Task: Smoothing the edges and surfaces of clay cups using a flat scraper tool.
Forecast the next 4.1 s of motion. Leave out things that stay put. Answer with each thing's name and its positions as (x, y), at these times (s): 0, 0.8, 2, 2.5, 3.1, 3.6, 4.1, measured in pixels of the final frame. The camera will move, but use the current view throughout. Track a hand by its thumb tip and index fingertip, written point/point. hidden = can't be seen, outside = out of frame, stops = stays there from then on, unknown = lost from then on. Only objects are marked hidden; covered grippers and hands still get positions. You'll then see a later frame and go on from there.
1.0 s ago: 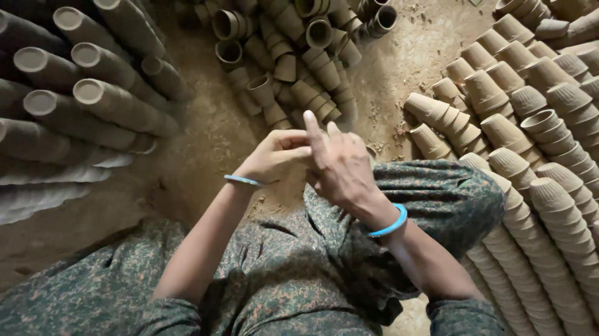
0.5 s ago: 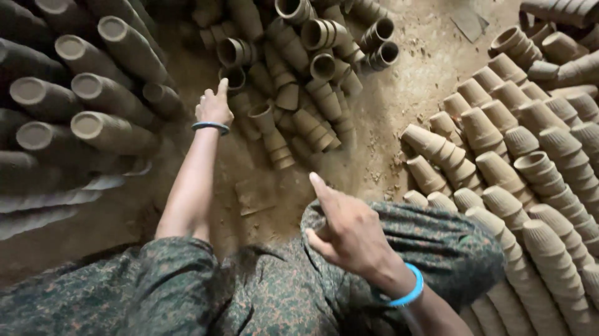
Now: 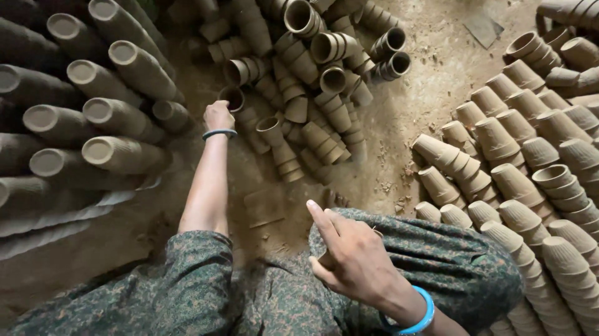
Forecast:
flat scraper tool: hidden (317, 258) hidden hidden (303, 271) (314, 271) (310, 277)
clay cup: (231, 99) (214, 164) (297, 270) (288, 262) (292, 291) (302, 328) outside
left hand: (226, 111)/(228, 103) (221, 160)/(212, 161) (286, 227)/(292, 223) (282, 200)/(293, 200) (274, 216)/(277, 218) (283, 237)/(280, 236) (280, 236)/(280, 237)
right hand: (312, 262)/(314, 200) (304, 272)/(306, 210) (310, 194)/(304, 196) (274, 302)/(260, 258) (285, 232)/(281, 218) (290, 242)/(286, 226) (290, 250)/(286, 228)

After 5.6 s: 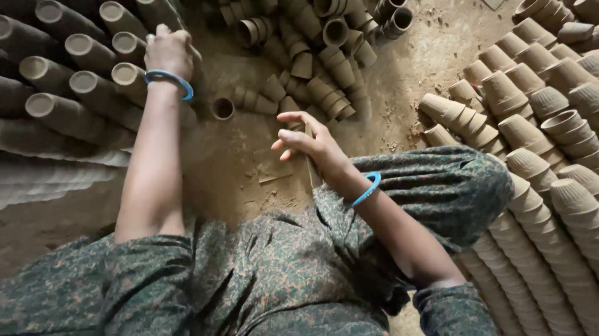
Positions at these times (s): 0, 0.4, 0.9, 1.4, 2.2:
flat scraper tool: (313, 168) (310, 148) (311, 140) (314, 147) (323, 142)
clay cup: (190, 54) (189, 29) (190, 27) (188, 27) (183, 27)
clay cup: (223, 109) (223, 109) (223, 109) (223, 109) (239, 117)
left hand: (187, 51)/(188, 43) (179, 43)/(176, 36) (176, 37)/(176, 40) (191, 50)/(189, 27) (235, 112)/(227, 115)
right hand: (285, 133)/(280, 119) (280, 129)/(273, 111) (282, 126)/(274, 106) (281, 129)/(275, 102) (296, 117)/(289, 97)

